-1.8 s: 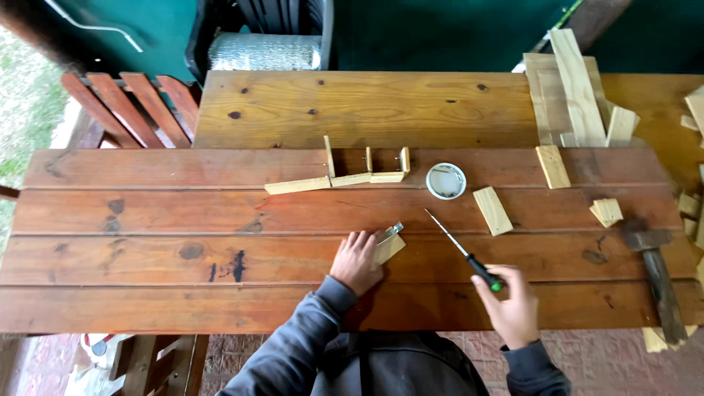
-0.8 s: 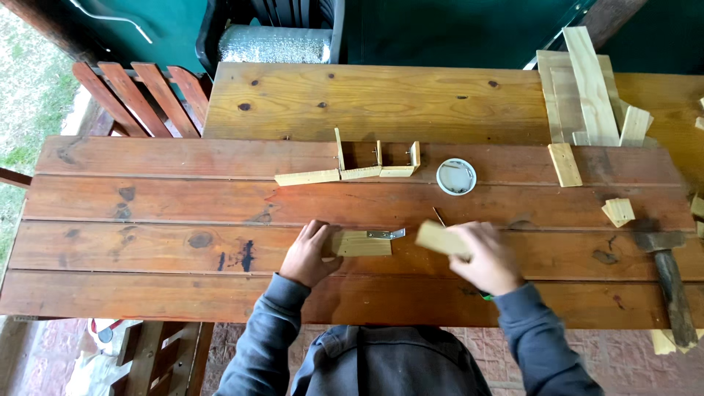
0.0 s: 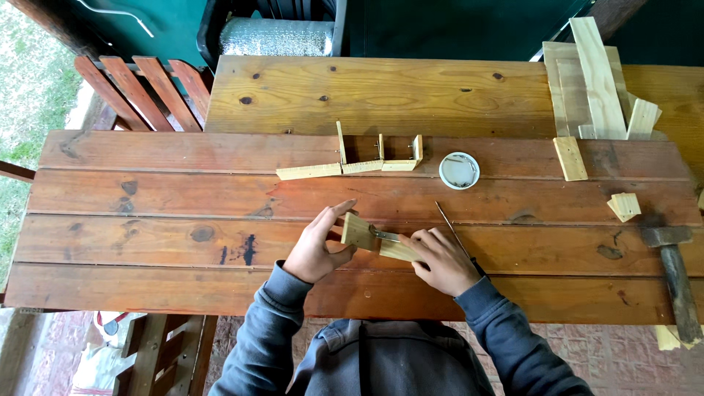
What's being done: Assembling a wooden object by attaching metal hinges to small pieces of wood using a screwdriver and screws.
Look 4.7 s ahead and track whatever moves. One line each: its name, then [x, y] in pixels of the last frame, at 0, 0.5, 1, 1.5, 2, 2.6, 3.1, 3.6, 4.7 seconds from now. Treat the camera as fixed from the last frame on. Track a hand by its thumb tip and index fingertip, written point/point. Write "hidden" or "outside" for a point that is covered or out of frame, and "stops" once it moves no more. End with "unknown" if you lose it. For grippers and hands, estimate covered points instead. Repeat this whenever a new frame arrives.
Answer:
small wood piece with metal hinge: [360, 232] [358, 230] [351, 227] [349, 225] [355, 223] [351, 223] [348, 224] [360, 211] [361, 208]
small rectangular wood piece: [401, 251] [385, 252] [383, 252] [378, 253] [374, 255] stops
left hand: [352, 247]/[353, 200] [359, 243]/[360, 198] [370, 228]/[365, 220] [363, 227]/[360, 220] [365, 229]/[359, 224] [364, 228]/[360, 210] [360, 231]/[357, 216] [349, 238]/[347, 229] [365, 252]/[377, 238]
right hand: [414, 262]/[400, 240] [394, 268]/[391, 252] [390, 270]/[385, 249] [380, 274]/[384, 260] [378, 277]/[378, 257] [379, 277]/[376, 253] [379, 278]/[376, 251] [378, 277]/[375, 250] [457, 176]/[454, 174]

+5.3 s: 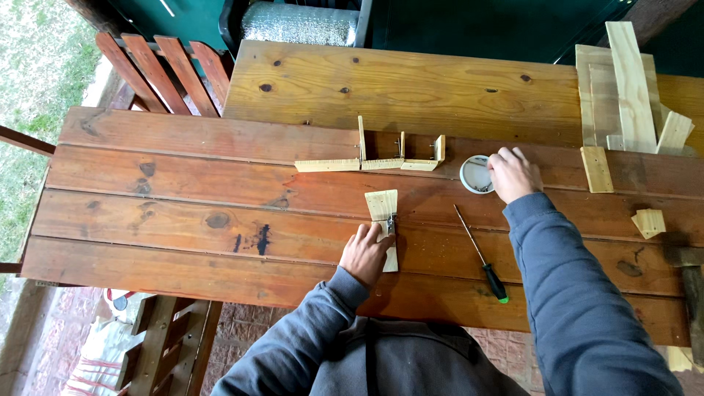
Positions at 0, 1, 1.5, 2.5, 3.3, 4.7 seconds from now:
screwdriver with black and green handle: [485, 264] [485, 264] [485, 264] [485, 264] [488, 226] [420, 209]
left hand: [382, 250]/[392, 238] [389, 243]/[385, 226] [389, 241]/[386, 225] [388, 229]/[386, 227] stops
right hand: [491, 172]/[493, 171] [394, 228]/[395, 229] [393, 237]/[391, 228] [400, 241]/[396, 228] [496, 228]/[514, 198] [417, 211]/[416, 172]

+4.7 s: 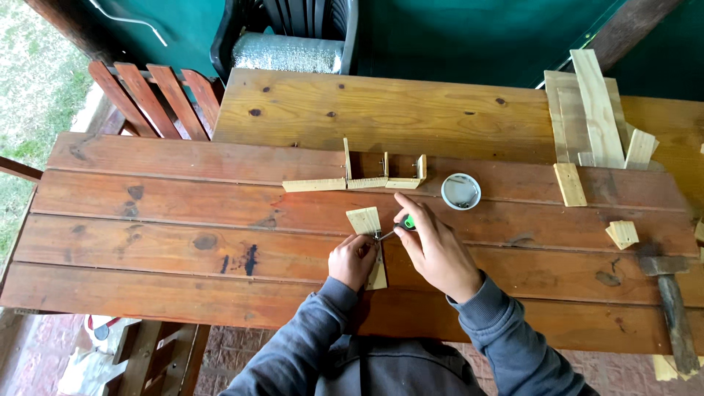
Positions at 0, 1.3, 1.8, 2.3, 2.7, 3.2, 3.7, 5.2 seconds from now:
screwdriver with black and green handle: [400, 227] [398, 228] [398, 225] [391, 228] [401, 222] [396, 226] [384, 225] [386, 222]
right hand: [399, 229]/[396, 192] [395, 229]/[392, 196] [395, 228]/[392, 194] [383, 233]/[379, 217] [389, 229]/[403, 204] [395, 230]/[402, 213] [385, 230]/[382, 215] [390, 224]/[382, 210]

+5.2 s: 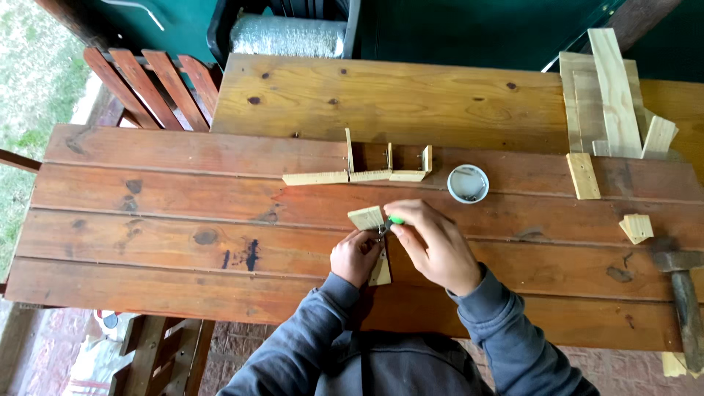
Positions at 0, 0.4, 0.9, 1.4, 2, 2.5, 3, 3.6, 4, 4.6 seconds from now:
screwdriver with black and green handle: [389, 222] [388, 224] [397, 221] [395, 213] [396, 221] [390, 221] [432, 230] [462, 262] stops
right hand: [394, 225]/[385, 210] [382, 225]/[386, 211] [406, 217]/[394, 199] [391, 218]/[393, 199] [387, 223]/[384, 202] [378, 225]/[383, 208] [426, 225]/[434, 207] [465, 275]/[466, 262] [479, 194]/[478, 193] [466, 193]/[462, 192]

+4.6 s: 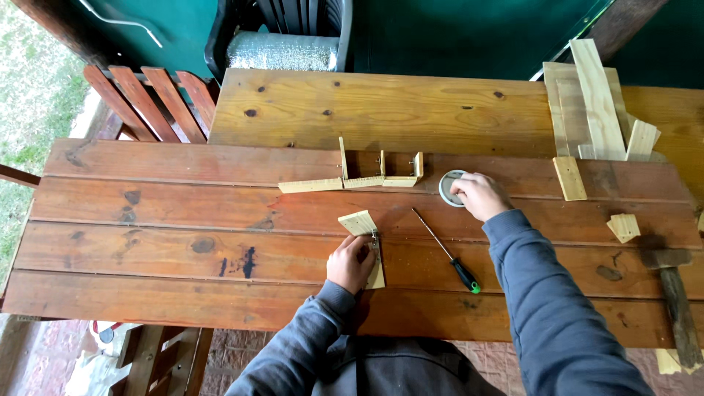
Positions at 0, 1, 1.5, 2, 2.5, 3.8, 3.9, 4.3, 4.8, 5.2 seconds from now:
screwdriver with black and green handle: [453, 260] [453, 260] [453, 260] [453, 260] [453, 260] [411, 245] [405, 244] [399, 243] [391, 245] [388, 242]
right hand: [457, 194]/[454, 193] [378, 254]/[377, 251] [381, 255]/[383, 258] [379, 256]/[381, 257] [380, 254]/[380, 258] [420, 248]/[426, 218] [417, 248]/[422, 218] [413, 248]/[414, 218] [401, 251]/[397, 222] [386, 247]/[393, 221]

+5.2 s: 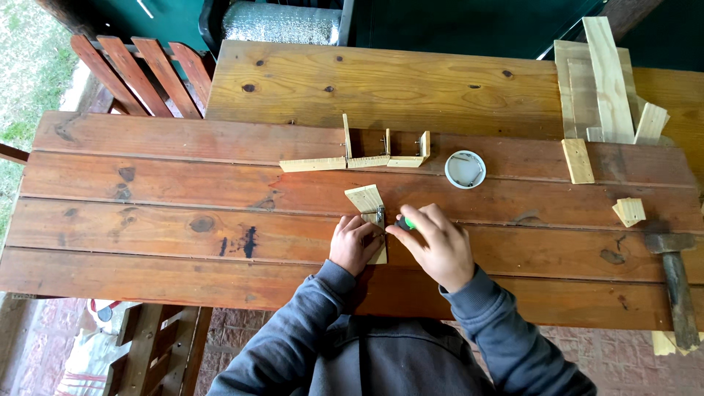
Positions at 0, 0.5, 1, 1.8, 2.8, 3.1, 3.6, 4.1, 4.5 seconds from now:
screwdriver with black and green handle: [400, 224] [395, 228] [398, 217] [389, 221] [386, 219] [392, 221] [386, 225] [397, 225] [389, 224]
right hand: [395, 230]/[403, 203] [386, 233]/[390, 216] [415, 221]/[399, 191] [392, 228]/[384, 213] [386, 227]/[385, 209] [402, 225]/[388, 201] [383, 236]/[391, 219] [384, 221]/[404, 210] [392, 230]/[374, 204]

